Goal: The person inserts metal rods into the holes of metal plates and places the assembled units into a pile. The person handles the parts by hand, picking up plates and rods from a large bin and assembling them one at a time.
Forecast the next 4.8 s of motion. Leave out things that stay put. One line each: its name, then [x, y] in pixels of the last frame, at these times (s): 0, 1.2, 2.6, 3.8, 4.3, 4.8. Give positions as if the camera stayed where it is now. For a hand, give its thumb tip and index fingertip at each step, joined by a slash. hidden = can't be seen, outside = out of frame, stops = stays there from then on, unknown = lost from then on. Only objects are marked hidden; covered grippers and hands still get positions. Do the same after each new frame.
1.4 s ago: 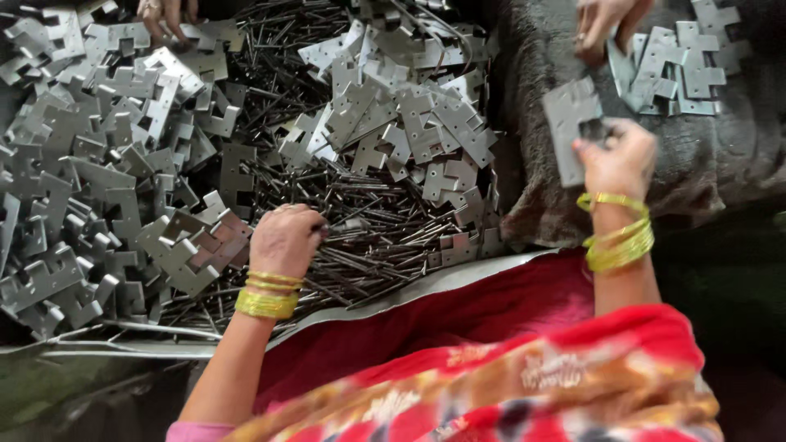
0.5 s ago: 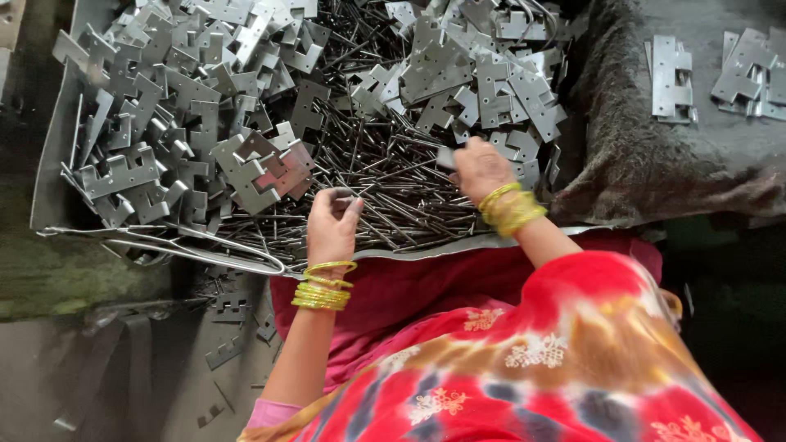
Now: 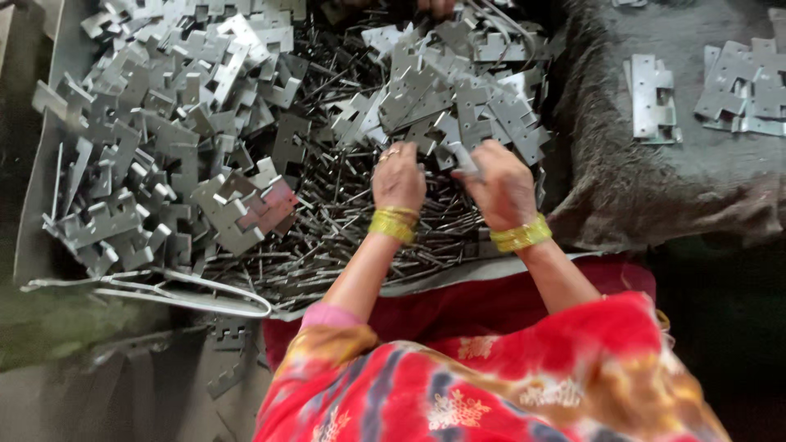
notched metal hinge plate: [461, 157] [415, 257] [665, 61] hidden hidden hidden
notched metal hinge plate: [426, 133] [401, 252] [665, 61] hidden hidden hidden
notched metal hinge plate: hidden hidden [436, 224] [435, 241] [438, 235] [394, 255]
notched metal hinge plate: hidden hidden hidden [344, 239] [334, 245] [387, 252]
left hand: [416, 164]/[413, 147] [397, 275]/[394, 259] [410, 249]/[409, 229] [343, 226]/[334, 221] [337, 265]/[308, 248] [381, 251]/[370, 242]
right hand: [463, 175]/[473, 165] [407, 239]/[408, 220] [454, 207]/[436, 203] [459, 229]/[450, 222] [435, 212]/[431, 208] [416, 220]/[396, 221]

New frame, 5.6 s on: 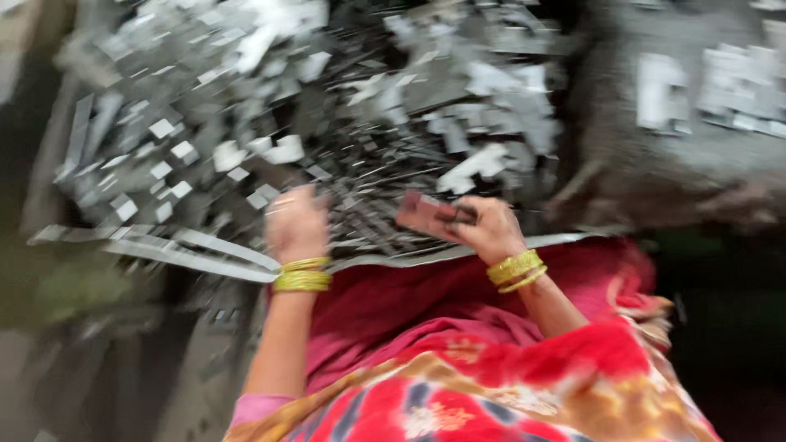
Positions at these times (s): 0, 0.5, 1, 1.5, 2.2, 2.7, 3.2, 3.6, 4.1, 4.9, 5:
notched metal hinge plate: [427, 216] [716, 44] [698, 35] [698, 35] [698, 35] hidden hidden hidden hidden hidden hidden
notched metal hinge plate: [427, 216] [716, 44] [698, 35] [698, 35] [698, 35] hidden hidden hidden hidden hidden hidden
notched metal hinge plate: [276, 176] [288, 172] [456, 171] [408, 190] [577, 171] [377, 229] [413, 219] [714, 27] [739, 9] stops
notched metal hinge plate: hidden hidden hidden hidden [528, 104] [354, 238] [412, 219] [716, 26] [739, 9] stops
notched metal hinge plate: hidden hidden hidden hidden hidden hidden hidden [288, 141] [444, 185] [569, 142] [686, 121]
thin metal rod: hidden hidden hidden hidden hidden hidden hidden hidden hidden [537, 153] [591, 133]
left hand: [324, 204]/[313, 197] [298, 214]/[290, 192] [422, 209]/[418, 191] [335, 226]/[335, 217] [465, 145]/[460, 137] [386, 223]/[368, 211] [345, 191]/[334, 188] [266, 166]/[251, 154] [417, 188]/[403, 179] [468, 175]/[459, 175] [495, 171]/[477, 172]
right hand: [451, 227]/[450, 211] [702, 71]/[742, 72] [478, 170]/[465, 183] [432, 196]/[435, 194] [530, 180]/[523, 173] [407, 203]/[398, 197] [446, 226]/[442, 208] [686, 74]/[733, 70] [470, 168]/[456, 169] [545, 160]/[550, 147] [626, 128]/[631, 121]

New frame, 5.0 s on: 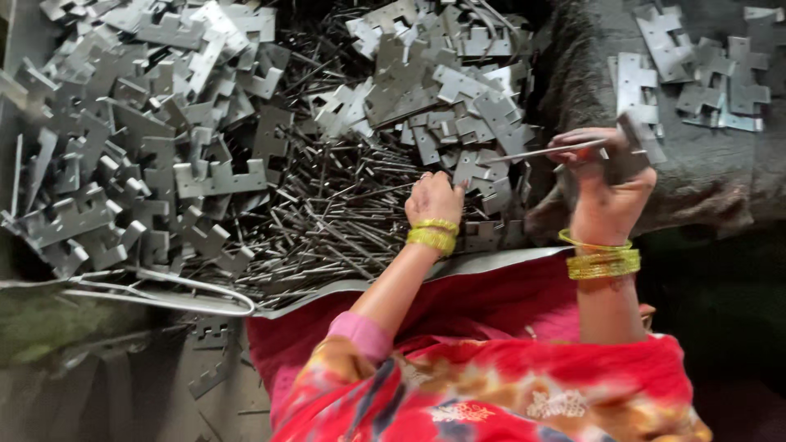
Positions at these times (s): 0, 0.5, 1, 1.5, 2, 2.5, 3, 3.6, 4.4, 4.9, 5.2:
notched metal hinge plate: [620, 150] [445, 241] [331, 267] [422, 186] [662, 45] stops
notched metal hinge plate: [473, 169] [419, 199] [328, 256] [423, 186] [662, 45] stops
thin metal rod: [543, 151] [435, 244] [354, 244] hidden hidden hidden hidden hidden hidden hidden hidden
notched metal hinge plate: [221, 179] [221, 179] [221, 179] [221, 191] [222, 205] [415, 219] [370, 182] [526, 224] [505, 238] [499, 237] [475, 231]
notched metal hinge plate: hidden hidden hidden hidden hidden hidden hidden hidden hidden [477, 160] [463, 240]
left hand: [463, 183]/[445, 184] [392, 218]/[394, 211] [348, 264]/[349, 259] [271, 172]/[244, 185] [258, 205]/[236, 215] [397, 261]/[407, 262] [312, 271]/[325, 267] [489, 140]/[497, 120] [493, 163]/[495, 160] [453, 167]/[451, 160] [450, 244]/[435, 233]
right hand: [576, 146]/[581, 138] [448, 212]/[430, 208] [358, 227]/[356, 215] [446, 208]/[446, 191] [644, 63]/[697, 43] [423, 204]/[404, 203] [378, 187]/[380, 182] [523, 207]/[514, 199] [506, 220]/[497, 212] [510, 210]/[492, 204] [460, 221]/[450, 211]

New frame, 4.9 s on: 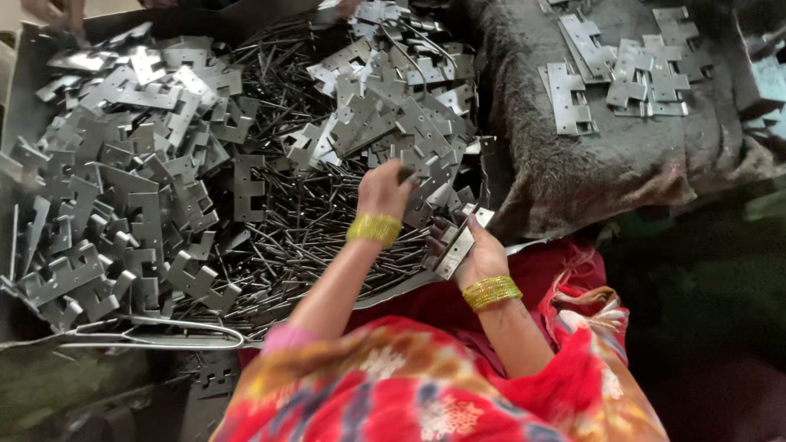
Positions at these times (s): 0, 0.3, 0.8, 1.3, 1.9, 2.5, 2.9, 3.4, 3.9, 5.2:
notched metal hinge plate: [461, 243] [428, 245] [437, 260] [622, 25] [572, 49] [572, 49] [572, 49] [572, 49] hidden hidden
notched metal hinge plate: [415, 176] [408, 253] [436, 262] [622, 24] [572, 49] [572, 49] [572, 49] [572, 49] hidden hidden
notched metal hinge plate: hidden hidden hidden hidden [412, 209] [389, 210] [396, 230] [436, 222] [415, 222] [589, 46]
notched metal hinge plate: hidden hidden hidden hidden hidden hidden hidden [318, 150] [381, 206] [589, 46]
left hand: [414, 180]/[411, 174] [418, 255]/[402, 247] [427, 247]/[426, 239] [411, 208]/[405, 188] [386, 214]/[387, 204] [310, 227]/[309, 218] [351, 146]/[344, 143] [368, 151]/[341, 141] [385, 188]/[375, 168] [208, 231]/[196, 220]
right hand: [475, 215]/[457, 211] [428, 232]/[419, 223] [452, 266]/[446, 243] [612, 44]/[646, 36] [413, 225]/[413, 207] [387, 214]/[390, 214] [389, 231]/[389, 231] [442, 197]/[422, 198] [422, 196]/[407, 198] [584, 60]/[623, 42]

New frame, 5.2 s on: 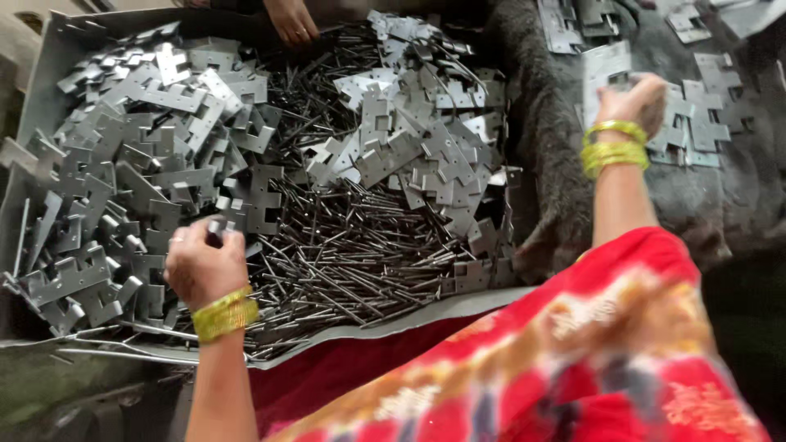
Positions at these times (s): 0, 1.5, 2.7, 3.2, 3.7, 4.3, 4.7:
notched metal hinge plate: [221, 228] [469, 211] [333, 283] [580, 70] [593, 73] stops
notched metal hinge plate: hidden [390, 156] [333, 283] [580, 70] [593, 73] stops
notched metal hinge plate: hidden hidden hidden [218, 217] [370, 234] [400, 197] [418, 210]
left hand: [226, 232]/[215, 220] [370, 166]/[366, 161] [314, 294]/[318, 272] [231, 224]/[215, 218] [378, 290]/[378, 270] [342, 236]/[339, 230] [382, 159]/[380, 157]
right hand: [601, 89]/[641, 75] [460, 192]/[452, 196] [352, 284]/[339, 257] [576, 85]/[612, 73] [418, 207]/[388, 231] [414, 197]/[408, 197] [428, 207]/[426, 200]

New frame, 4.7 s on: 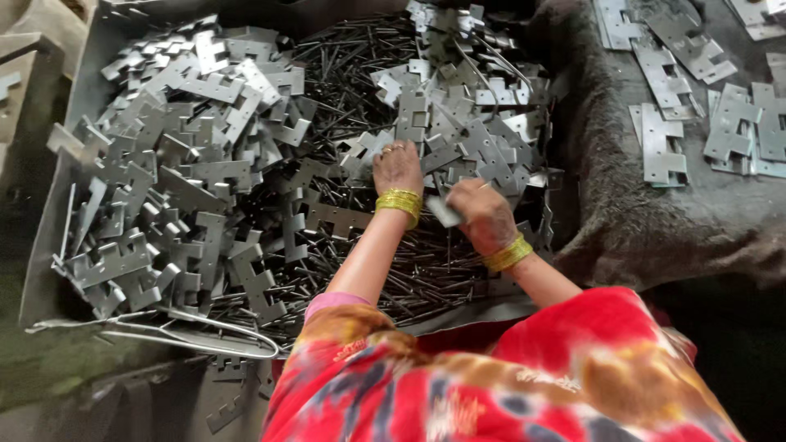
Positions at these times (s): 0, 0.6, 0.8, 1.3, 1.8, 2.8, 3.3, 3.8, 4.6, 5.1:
notched metal hinge plate: [443, 211] [408, 222] [418, 206] [411, 240] [419, 258] [515, 231] [620, 84] [656, 64] [633, 75] [633, 75]
notched metal hinge plate: hidden [334, 235] [279, 266] [356, 270] [401, 260] [515, 231] [620, 84] [656, 64] [633, 75] [633, 75]
notched metal hinge plate: [338, 220] [338, 220] [338, 220] [338, 220] [338, 220] [352, 220] [344, 213] [333, 214] [418, 246] [541, 243]
left hand: [409, 155]/[408, 152] [321, 243]/[315, 236] [267, 276]/[262, 272] [340, 280]/[332, 264] [406, 279]/[386, 263] [325, 215]/[326, 207] [324, 215]/[323, 205] [309, 232]/[303, 220] [326, 264]/[321, 252] [472, 163]/[454, 161]
right hand: [455, 209]/[453, 202] [405, 227]/[399, 225] [405, 209]/[414, 215] [402, 240]/[402, 232] [426, 228]/[395, 232] [528, 245]/[532, 224] [613, 92]/[651, 84] [646, 78]/[698, 70] [431, 241]/[432, 238] [537, 221]/[530, 216]

